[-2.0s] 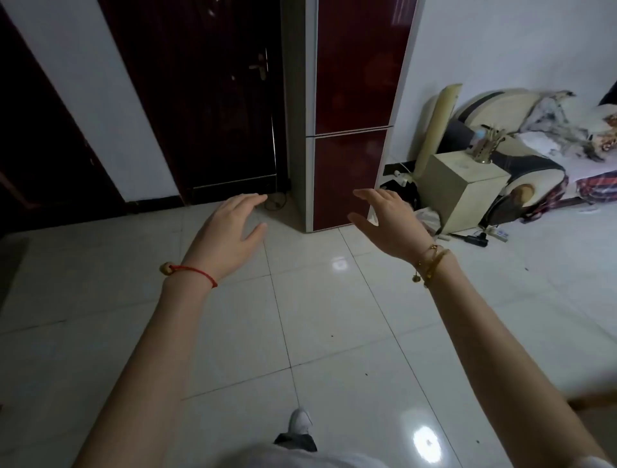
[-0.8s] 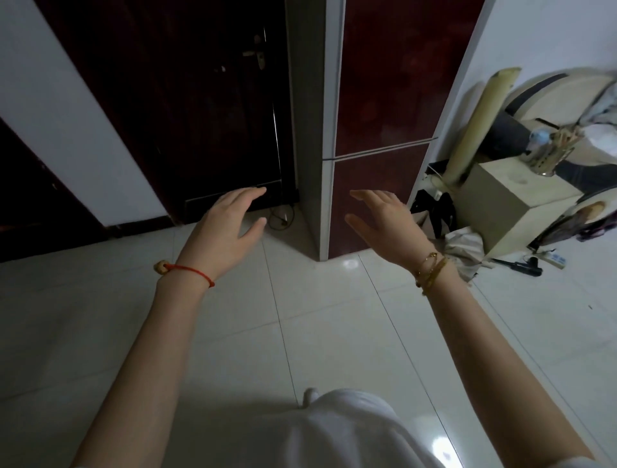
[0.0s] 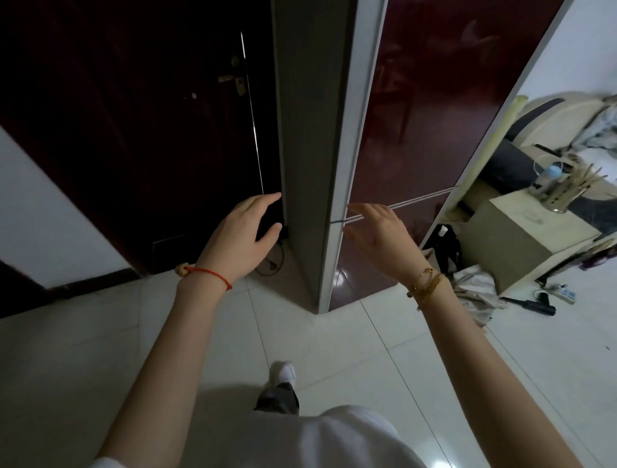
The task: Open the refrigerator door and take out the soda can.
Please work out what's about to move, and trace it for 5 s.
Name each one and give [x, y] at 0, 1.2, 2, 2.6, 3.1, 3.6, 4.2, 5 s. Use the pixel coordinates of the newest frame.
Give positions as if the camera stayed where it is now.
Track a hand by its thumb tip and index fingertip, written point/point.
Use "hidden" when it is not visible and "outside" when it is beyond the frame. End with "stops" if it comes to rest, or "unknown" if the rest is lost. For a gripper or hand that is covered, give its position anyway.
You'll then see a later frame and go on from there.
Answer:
dark red upper refrigerator door: [434, 101] [434, 101] [439, 97] [454, 118] [502, 147] [557, 154] [601, 154] [616, 132]
left hand: [280, 222]/[280, 190] [331, 120]/[329, 93] [333, 119]/[341, 97] [377, 140]/[387, 111] [403, 148]/[416, 102] [444, 159]/[466, 105] [535, 186]/[564, 133] outside
right hand: [345, 229]/[349, 207] [345, 143]/[367, 125] [340, 141]/[368, 125] [397, 161]/[426, 154] [449, 184]/[491, 168] [514, 203]/[558, 183] outside outside

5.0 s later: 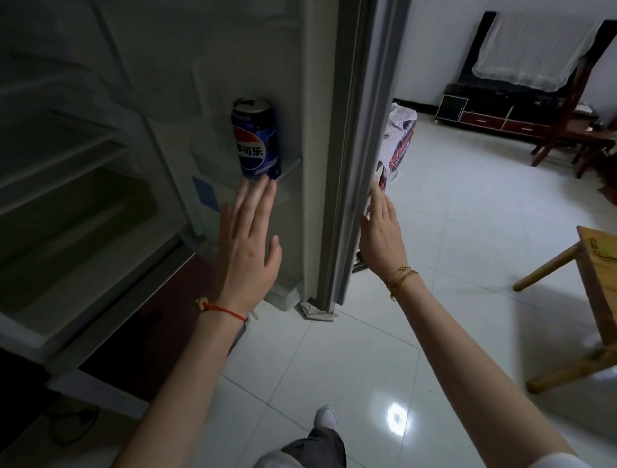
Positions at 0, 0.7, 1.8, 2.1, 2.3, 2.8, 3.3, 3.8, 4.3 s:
dark red upper refrigerator door: [284, 145] [286, 107] [269, 85] [269, 83] [268, 76] [263, 77] [265, 75] [273, 77] [312, 78]
blue Pepsi can: [255, 139] [255, 139] [255, 139] [255, 139] [255, 139] [238, 118] [234, 112] [239, 108] [242, 151]
left hand: [273, 234]/[267, 182] [334, 175]/[335, 130] [355, 127]/[352, 90] [359, 117]/[351, 85] [357, 96]/[341, 64] [333, 79]/[303, 72] [336, 68]/[308, 61] [369, 57]/[341, 44] [406, 88]/[379, 74]
right hand: [371, 220]/[376, 178] [387, 164]/[391, 130] [366, 126]/[354, 98] [360, 121]/[349, 97] [359, 119]/[347, 96] [355, 121]/[346, 99] [357, 121]/[348, 96] [363, 117]/[354, 108] [375, 118]/[373, 128]

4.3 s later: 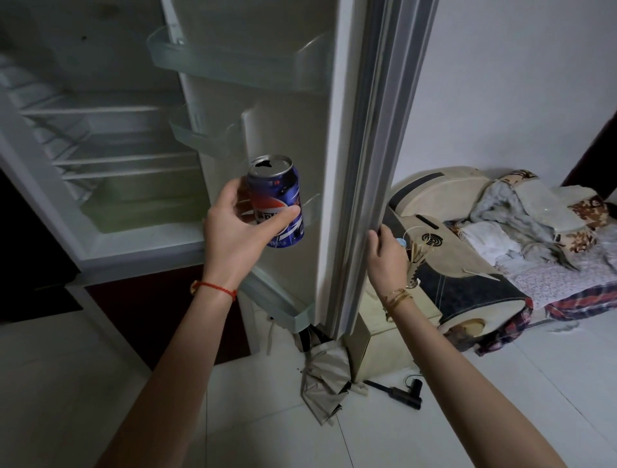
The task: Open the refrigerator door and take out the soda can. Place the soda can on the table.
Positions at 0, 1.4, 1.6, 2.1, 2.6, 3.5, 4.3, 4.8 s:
dark red upper refrigerator door: [294, 159] [85, 209] [54, 211] [15, 174] [11, 142] [55, 129] [44, 166] [44, 166]
blue Pepsi can: [275, 201] [28, 320] outside outside outside outside [45, 256] [57, 337]
left hand: [297, 211]/[269, 180] outside outside outside outside outside outside outside
right hand: [372, 232]/[371, 242] [87, 314]/[117, 264] [22, 311]/[56, 256] outside outside outside outside outside

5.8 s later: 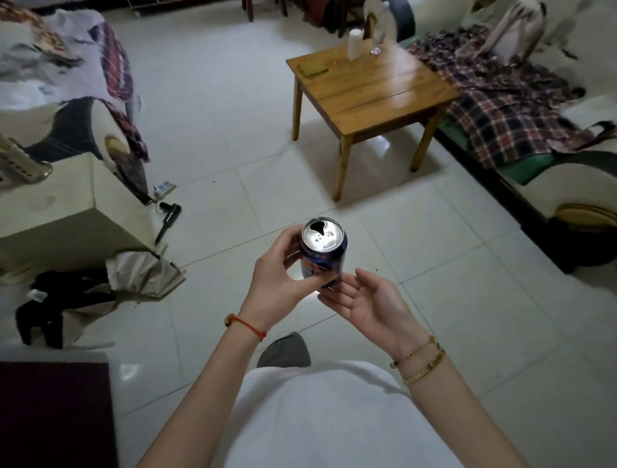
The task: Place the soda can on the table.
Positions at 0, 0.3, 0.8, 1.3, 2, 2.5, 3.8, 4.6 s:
blue Pepsi can: [323, 251] [370, 202] [437, 100] [493, 54] [501, 17] [452, 10] [405, 57] [406, 62]
left hand: [333, 276]/[314, 233] [378, 224]/[365, 187] [438, 114]/[435, 85] [494, 65]/[490, 42] [507, 27]/[494, 9] [452, 21]/[447, 0] [410, 61]/[399, 54] [408, 69]/[394, 64]
right hand: [349, 272]/[323, 277] [389, 229]/[367, 230] [448, 134]/[427, 134] [504, 84]/[477, 95] [505, 41]/[487, 56] [457, 29]/[444, 44] [410, 72]/[406, 70] [411, 74]/[408, 75]

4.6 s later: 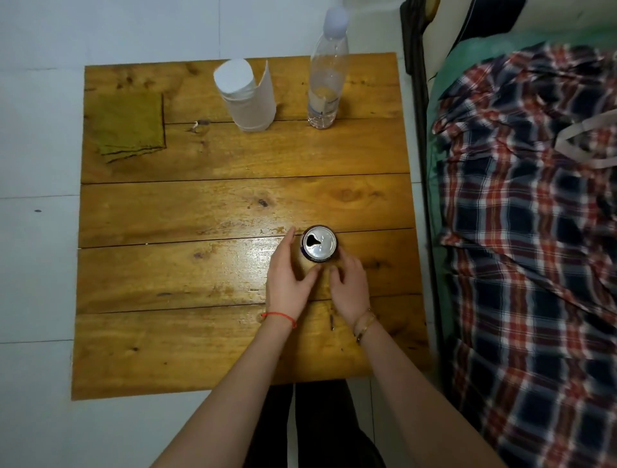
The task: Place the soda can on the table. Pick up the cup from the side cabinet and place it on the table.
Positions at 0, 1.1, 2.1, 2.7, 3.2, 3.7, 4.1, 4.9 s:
left hand: [319, 266]/[293, 229] outside unknown
right hand: [332, 267]/[338, 249] [235, 414]/[230, 352] outside outside unknown

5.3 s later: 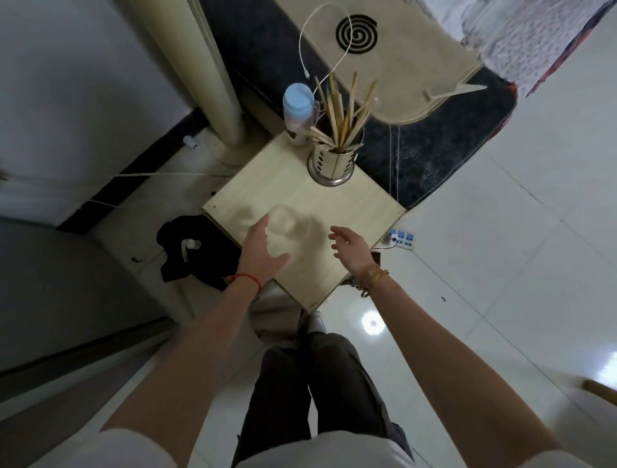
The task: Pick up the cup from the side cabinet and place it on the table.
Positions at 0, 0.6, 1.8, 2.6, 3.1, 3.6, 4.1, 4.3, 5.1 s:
clear plastic cup: [283, 222] [295, 224] [371, 383] outside hidden hidden hidden hidden outside
left hand: [290, 255]/[267, 218] [302, 240]/[288, 213] outside/[372, 380] outside unknown
right hand: [338, 240]/[329, 232] [315, 231]/[306, 230] [399, 437]/[373, 416] outside outside outside unknown

